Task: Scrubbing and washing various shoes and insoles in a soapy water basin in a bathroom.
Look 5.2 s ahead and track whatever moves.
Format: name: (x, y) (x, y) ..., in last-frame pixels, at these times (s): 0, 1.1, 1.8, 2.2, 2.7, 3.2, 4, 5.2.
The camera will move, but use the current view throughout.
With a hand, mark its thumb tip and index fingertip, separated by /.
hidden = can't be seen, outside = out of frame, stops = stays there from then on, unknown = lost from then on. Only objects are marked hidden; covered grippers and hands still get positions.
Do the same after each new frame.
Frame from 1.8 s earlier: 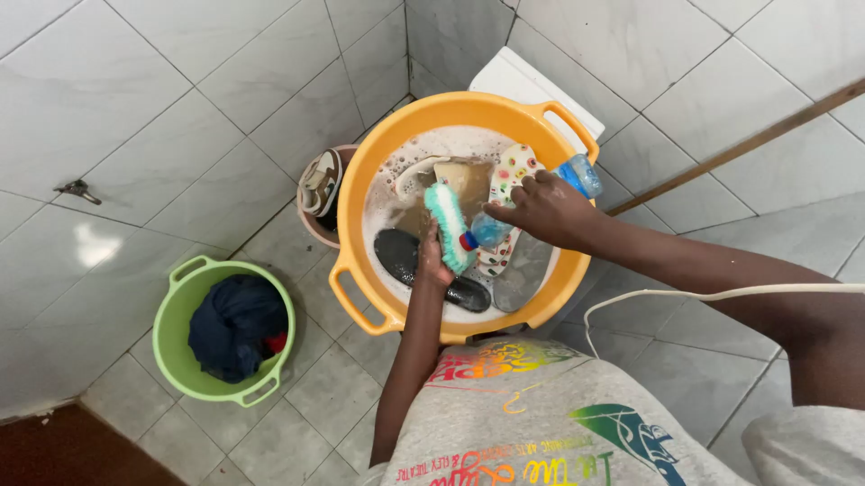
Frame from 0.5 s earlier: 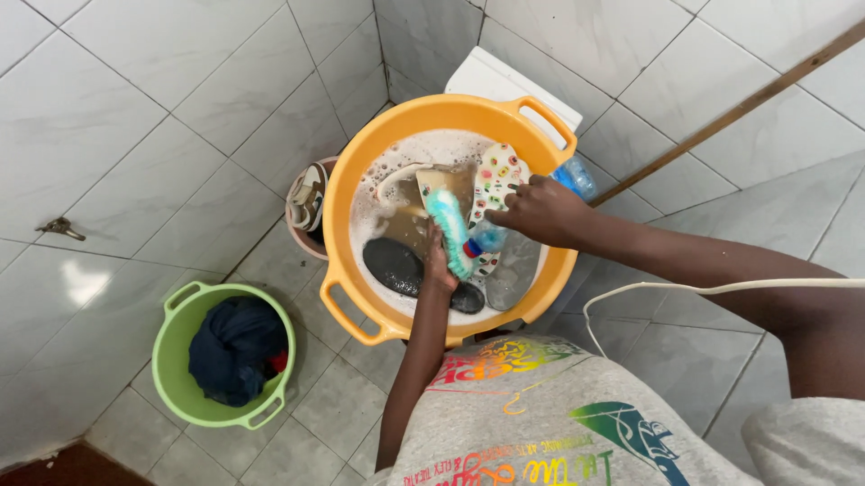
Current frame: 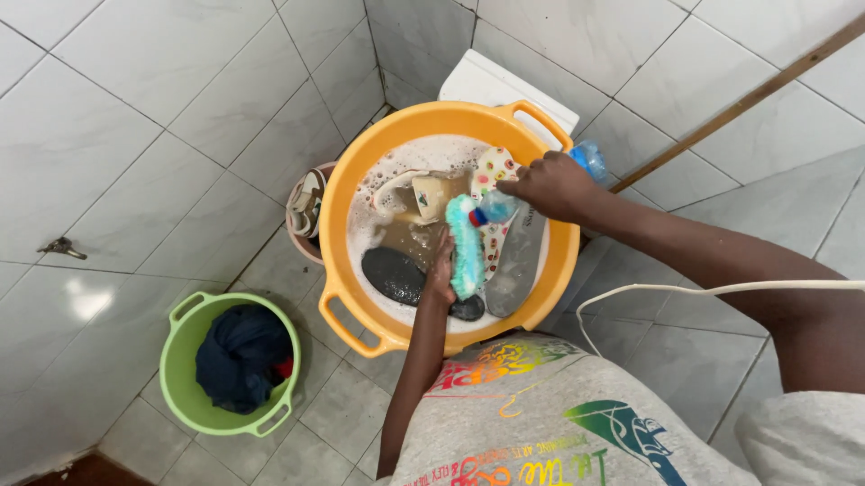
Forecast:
blue plastic bottle with red cap: (543, 185) (542, 91) (547, 80) (543, 95) (545, 90) (523, 82) stops
teal-bristled scrub brush: (465, 247) (423, 275) (427, 269) (428, 265) (419, 266) (434, 252) (516, 256) (568, 214)
brown and white sneaker with green sole: (419, 198) (419, 198) (419, 198) (419, 198) (419, 198) (419, 198) (421, 205) (456, 213)
left hand: (453, 234)/(452, 223) (405, 268)/(420, 257) (408, 264)/(428, 254) (401, 260)/(423, 245) (402, 260)/(417, 250) (424, 260)/(439, 227) (374, 182)/(357, 179) (439, 254)/(422, 198)
right hand: (529, 190)/(504, 185) (529, 109)/(542, 85) (530, 104)/(542, 88) (524, 116)/(540, 93) (532, 127)/(563, 78) (528, 179)/(525, 164) (522, 270)/(507, 252) (593, 226)/(562, 207)

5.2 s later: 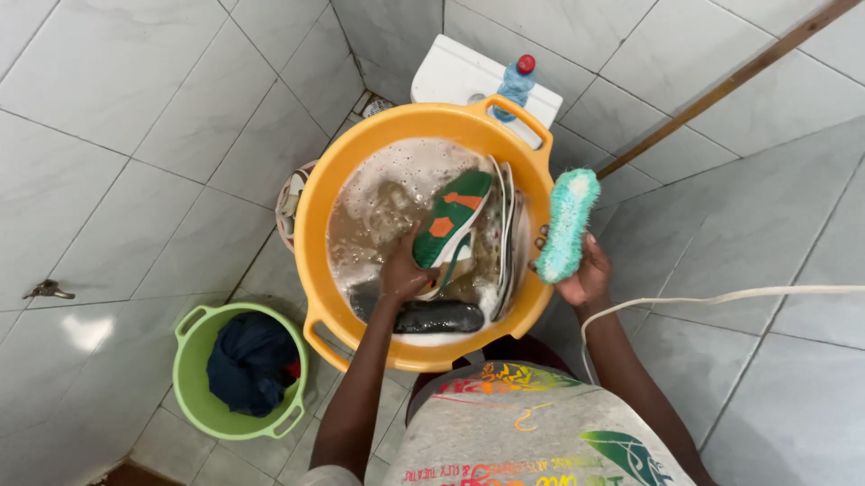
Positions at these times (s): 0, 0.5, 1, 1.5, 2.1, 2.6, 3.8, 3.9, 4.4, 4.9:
teal-bristled scrub brush: (566, 225) (531, 229) (450, 273) (451, 286) (429, 248) (412, 218) (463, 212) (470, 219) (426, 282) (466, 285)
brown and white sneaker with green sole: (453, 223) (399, 224) (408, 208) (417, 196) (417, 215) (398, 230) (401, 239) (398, 237) (399, 243) (420, 234)
left hand: (438, 272)/(415, 217) (392, 285)/(368, 240) (386, 269)/(392, 245) (392, 256)/(392, 232) (404, 263)/(398, 239) (374, 277)/(383, 259) (361, 303)/(386, 276) (358, 304)/(385, 277) (378, 303)/(389, 284) (407, 316)/(396, 270)
right hand: (593, 237)/(560, 218) (562, 238)/(532, 226) (479, 296)/(453, 261) (436, 288)/(426, 269) (446, 250)/(445, 241) (408, 246)/(412, 231) (489, 222)/(470, 199) (497, 229)/(479, 202) (440, 292)/(416, 257) (465, 278)/(442, 234)

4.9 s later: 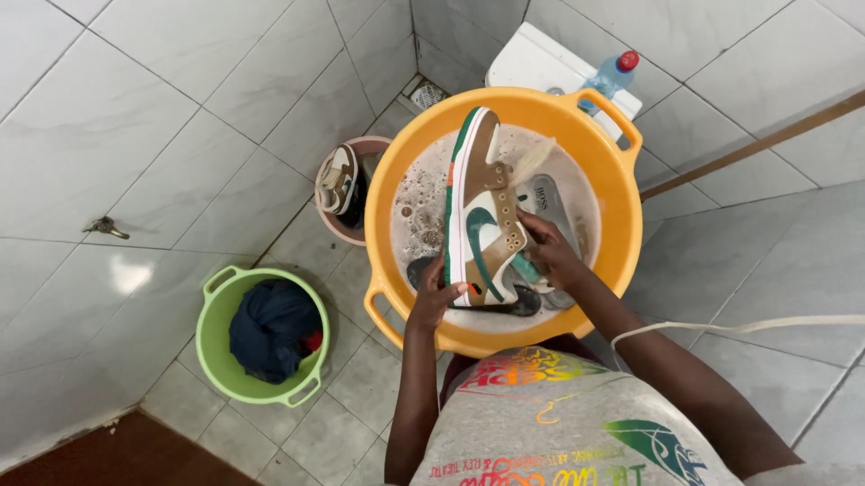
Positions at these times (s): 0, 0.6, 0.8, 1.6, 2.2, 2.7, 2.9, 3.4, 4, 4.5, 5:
teal-bristled scrub brush: (527, 266) (506, 269) (508, 268) (515, 263) (497, 252) (507, 250) (503, 244) (494, 233) (486, 222) (490, 259) (460, 254)
brown and white sneaker with green sole: (480, 209) (455, 211) (460, 195) (468, 207) (412, 199) (431, 181) (475, 171) (450, 190) (453, 200) (467, 203) (469, 196)
left hand: (465, 288)/(455, 242) (439, 224)/(441, 192) (449, 207)/(444, 183) (442, 223)/(439, 195) (410, 227)/(384, 188) (421, 216)/(407, 191) (471, 200)/(440, 135) (460, 204)/(425, 179) (440, 228)/(456, 221) (417, 228)/(429, 223) (415, 225)/(427, 223)
right hand: (529, 259)/(508, 212) (511, 277)/(491, 227) (477, 219)/(476, 188) (503, 233)/(488, 220) (506, 279)/(483, 245) (500, 248)/(491, 202) (513, 231)/(510, 215) (481, 258)/(481, 247) (482, 222)/(489, 178) (491, 265)/(490, 254) (452, 257)/(447, 252)

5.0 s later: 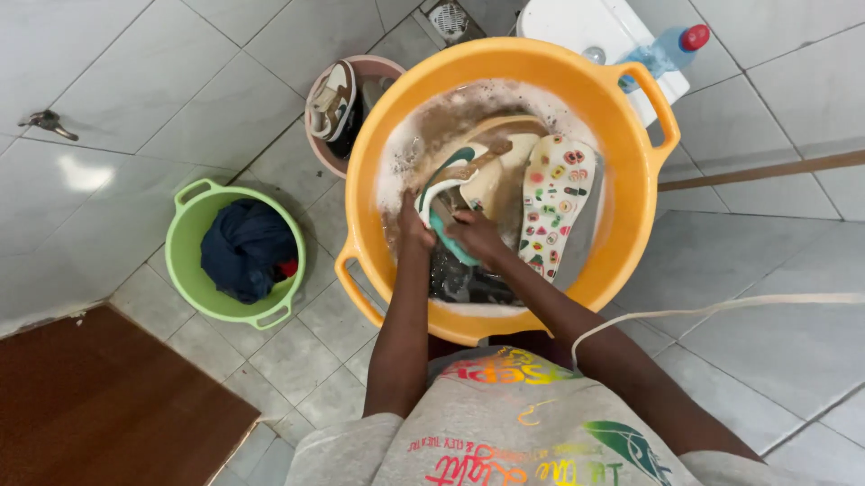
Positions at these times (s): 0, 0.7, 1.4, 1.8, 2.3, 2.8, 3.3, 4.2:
teal-bristled scrub brush: (454, 234) (450, 243) (461, 233) (481, 212) (500, 213) (522, 214) (452, 179) hidden
brown and white sneaker with green sole: (473, 167) (467, 169) (474, 171) (446, 192) (456, 199) (452, 182) (430, 200) (443, 194)
left hand: (409, 190)/(423, 189) (408, 183)/(419, 182) (419, 187)/(421, 183) (415, 179)/(387, 197) (437, 201)/(433, 202) (426, 198)/(429, 194) (432, 205)/(411, 177) (466, 203)/(425, 158)
right hand: (446, 236)/(441, 228) (448, 246)/(449, 233) (461, 232)/(450, 214) (483, 228)/(472, 207) (479, 204)/(485, 180) (528, 247)/(538, 206) (454, 188)/(458, 159) (486, 167)/(498, 143)

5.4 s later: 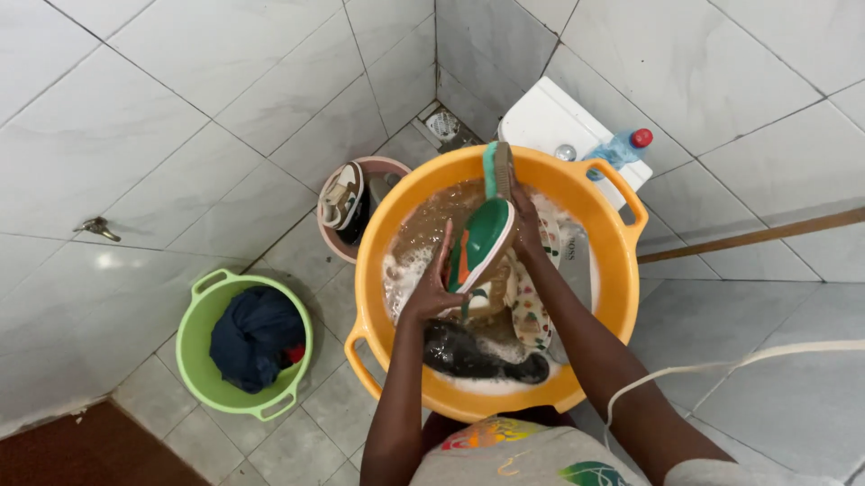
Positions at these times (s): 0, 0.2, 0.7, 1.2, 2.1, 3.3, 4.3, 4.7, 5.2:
teal-bristled scrub brush: (497, 175) (475, 191) (502, 229) (437, 268) (500, 251) (444, 260) (527, 269) (538, 256) (567, 239)
brown and white sneaker with green sole: (482, 248) (469, 262) (444, 279) (418, 293) (453, 316) (455, 280) (459, 252) (487, 272) (490, 264)
left hand: (477, 297)/(447, 222) (476, 300)/(446, 220) (442, 302)/(419, 249) (429, 299)/(411, 274) (453, 311)/(428, 298) (437, 271)/(447, 268) (459, 309)/(433, 261) (467, 329)/(458, 279) (463, 326)/(442, 264)
right hand: (498, 195)/(508, 166) (474, 211)/(492, 179) (494, 240)/(500, 233) (439, 290)/(442, 275) (497, 250)/(516, 213) (446, 284)/(444, 257) (521, 285)/(543, 240) (546, 263)/(534, 240) (581, 250)/(558, 218)

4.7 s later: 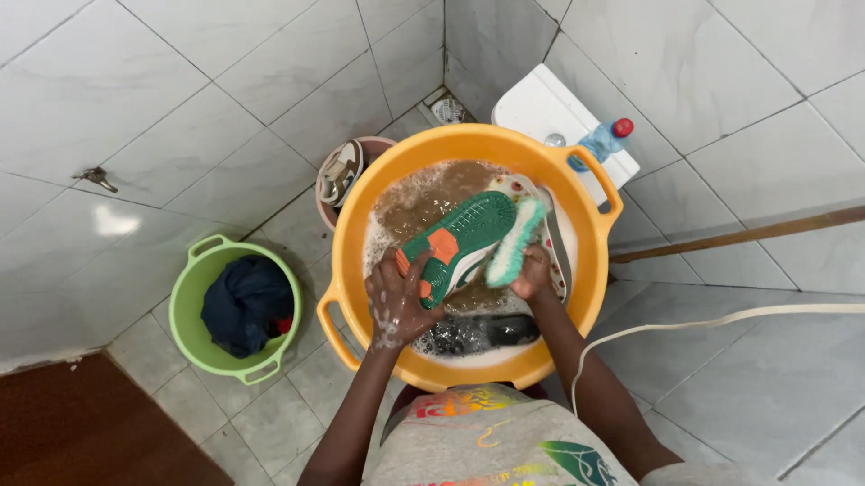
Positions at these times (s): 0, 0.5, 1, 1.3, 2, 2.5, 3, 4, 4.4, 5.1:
teal-bristled scrub brush: (516, 242) (541, 223) (428, 274) (434, 339) (517, 281) (529, 284) (480, 305) (538, 266) (530, 268) (482, 317)
brown and white sneaker with green sole: (457, 246) (459, 236) (431, 250) (424, 256) (407, 228) (431, 232) (394, 229) (407, 264) (427, 273) (381, 234)
left hand: (434, 300)/(427, 249) (430, 297)/(411, 232) (380, 273)/(423, 266) (386, 288)/(397, 280) (356, 298)/(376, 268) (401, 305)/(399, 242) (374, 281)/(364, 229) (345, 328)/(373, 304) (347, 351)/(371, 325) (332, 313)/(353, 280)
right hand: (523, 248)/(514, 226) (553, 234)/(534, 202) (454, 296)/(424, 258) (461, 346)/(425, 320) (520, 293)/(517, 259) (537, 290)/(531, 259) (490, 323)/(486, 273) (557, 276)/(539, 256) (555, 277)/(531, 267) (519, 346)/(495, 289)

